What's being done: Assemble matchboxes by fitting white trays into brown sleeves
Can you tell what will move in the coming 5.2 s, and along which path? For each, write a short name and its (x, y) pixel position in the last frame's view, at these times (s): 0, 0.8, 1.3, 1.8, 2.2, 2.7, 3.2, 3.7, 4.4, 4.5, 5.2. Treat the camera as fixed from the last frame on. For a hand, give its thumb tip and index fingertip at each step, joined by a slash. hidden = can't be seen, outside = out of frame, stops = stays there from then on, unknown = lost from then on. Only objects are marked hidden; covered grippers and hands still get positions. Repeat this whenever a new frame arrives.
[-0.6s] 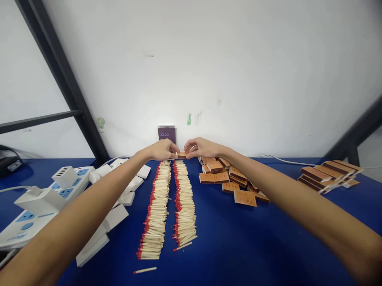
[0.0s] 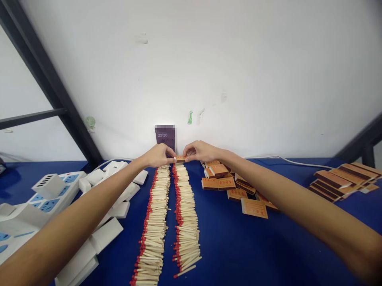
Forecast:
brown matchbox sleeve: (181, 159) (197, 148) hidden hidden hidden hidden hidden hidden hidden hidden hidden
white matchbox tray: (175, 158) (178, 159) (133, 169) (117, 173) (114, 178) hidden hidden hidden hidden hidden hidden
brown matchbox sleeve: hidden hidden hidden hidden hidden hidden hidden (329, 182) (202, 265) (201, 257) (200, 224)
white matchbox tray: hidden hidden hidden hidden hidden hidden hidden hidden outside outside (180, 246)
left hand: (177, 162)/(177, 161) (174, 162)/(174, 159) (134, 172)/(136, 161) (115, 183)/(118, 172) (111, 187)/(113, 171) (96, 212)/(106, 191) (99, 208)/(104, 184) (130, 228)/(141, 209) outside/(198, 255) (198, 280)/(195, 243) (183, 237)/(185, 216)
right hand: (186, 161)/(183, 160) (202, 151)/(199, 150) (223, 201)/(214, 198) (171, 165)/(169, 168) (176, 160)/(170, 159) unknown

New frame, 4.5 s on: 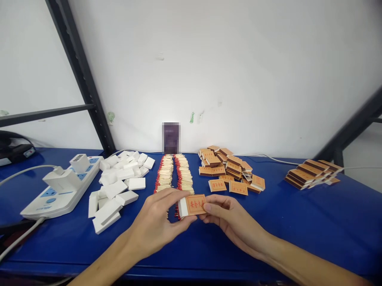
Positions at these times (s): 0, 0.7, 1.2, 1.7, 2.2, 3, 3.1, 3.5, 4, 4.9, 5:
brown matchbox sleeve: (196, 204) (196, 191) (234, 170) (233, 179) stops
white matchbox tray: (183, 207) (183, 192) (189, 192) (234, 202) (234, 207) stops
brown matchbox sleeve: hidden hidden hidden hidden (297, 181) (193, 217) (185, 213) (160, 199) (163, 204) (252, 187) (251, 184)
white matchbox tray: hidden hidden hidden hidden hidden (177, 216) (171, 214) (151, 199) (153, 204) (162, 193) (183, 204)
left hand: (193, 212)/(192, 193) (184, 196)/(185, 186) (185, 196)/(185, 186) (227, 207)/(223, 199) outside/(230, 281) (169, 229)/(183, 205) (166, 221)/(176, 201) (153, 196)/(156, 193) (151, 207)/(156, 198) (156, 201)/(159, 191) (174, 214)/(178, 202)
right hand: (204, 203)/(202, 205) (200, 198)/(198, 189) (237, 176)/(237, 171) (279, 168)/(275, 160) (294, 185)/(290, 175) (195, 215)/(203, 212) (189, 211)/(195, 210) (166, 188)/(172, 188) (170, 209)/(171, 197) (252, 191)/(253, 186) (250, 185)/(252, 182)

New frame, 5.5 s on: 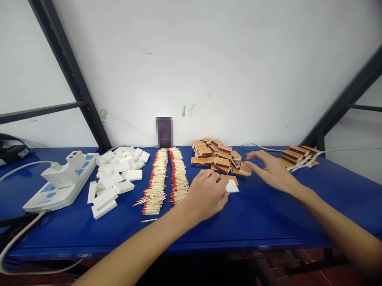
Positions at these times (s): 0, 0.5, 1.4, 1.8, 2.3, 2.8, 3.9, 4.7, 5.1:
brown matchbox sleeve: hidden (281, 165) (248, 177) (200, 196) (194, 193) (171, 187) (221, 192) (227, 159) (226, 158)
white matchbox tray: hidden hidden (238, 174) (187, 197) (179, 195) (157, 189) (146, 216) (148, 219) (115, 172)
left hand: (227, 193)/(225, 187) (229, 199)/(226, 189) (132, 171)/(132, 160) (191, 209)/(195, 187) (180, 202)/(184, 186) (163, 187)/(166, 185) (137, 223)/(149, 214) (133, 230)/(146, 224) (115, 185)/(116, 176)
right hand: (247, 162)/(249, 162) (281, 171)/(281, 162) (254, 179)/(247, 176) (205, 190)/(198, 195) (200, 204)/(204, 194) (185, 196)/(171, 186) (227, 202)/(223, 196) (229, 163)/(229, 160) (170, 230)/(169, 224)

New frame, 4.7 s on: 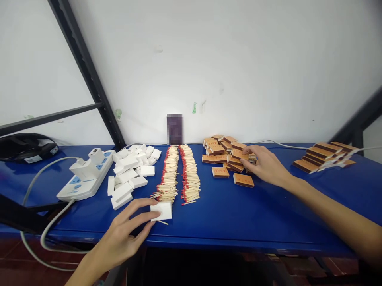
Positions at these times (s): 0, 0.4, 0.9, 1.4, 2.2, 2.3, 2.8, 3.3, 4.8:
white matchbox tray: (161, 211) (131, 167) (119, 193) (123, 196) (112, 188) stops
brown matchbox sleeve: hidden hidden hidden hidden hidden hidden hidden (268, 186) (206, 198)
white matchbox tray: hidden hidden hidden hidden hidden hidden hidden (255, 184) (190, 198)
left hand: (148, 221)/(159, 216) (130, 180)/(131, 170) (117, 203)/(121, 193) (116, 209)/(122, 200) (116, 191)/(117, 181) (115, 190)/(116, 181) (112, 193)/(113, 186) (160, 205)/(167, 193) (183, 202)/(190, 193)
right hand: (243, 160)/(243, 156) (182, 223)/(181, 218) (160, 216)/(161, 209) (285, 179)/(308, 189) (309, 168)/(311, 161) (311, 166)/(314, 158) (308, 168)/(311, 167) (277, 196)/(273, 187) (213, 204)/(206, 189)

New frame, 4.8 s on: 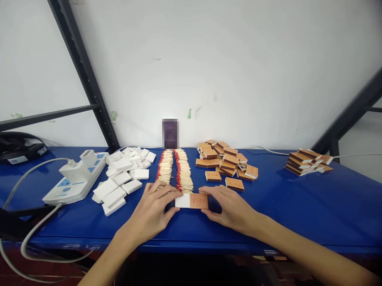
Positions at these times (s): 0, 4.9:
left hand: (176, 205)/(183, 196) (136, 180)/(141, 176)

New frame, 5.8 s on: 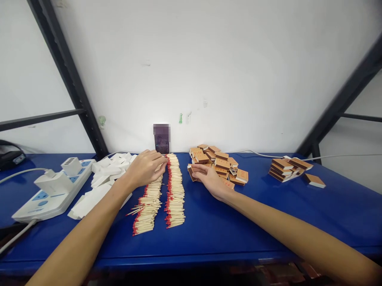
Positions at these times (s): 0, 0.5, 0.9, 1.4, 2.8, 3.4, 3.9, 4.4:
brown matchbox sleeve: (195, 172) (193, 171) (201, 171) (197, 169) (227, 150) (225, 155) stops
white matchbox tray: (190, 167) (187, 166) (193, 169) (192, 169) (194, 181) (148, 160) (122, 171) (126, 169)
brown matchbox with white tray: hidden hidden hidden hidden hidden hidden (280, 163) (269, 156)
left hand: (166, 164)/(167, 164) (172, 172)/(176, 165) (193, 175)/(199, 166) (194, 175)/(193, 174) (188, 183)/(190, 177) (148, 165)/(148, 158) (117, 174)/(116, 169) (135, 168)/(136, 164)
right hand: (192, 175)/(189, 167) (190, 175)/(187, 165) (200, 178)/(193, 164) (203, 176)/(193, 172) (226, 155)/(226, 150) (262, 148)/(260, 145) (277, 167)/(275, 164) (275, 159)/(269, 155)

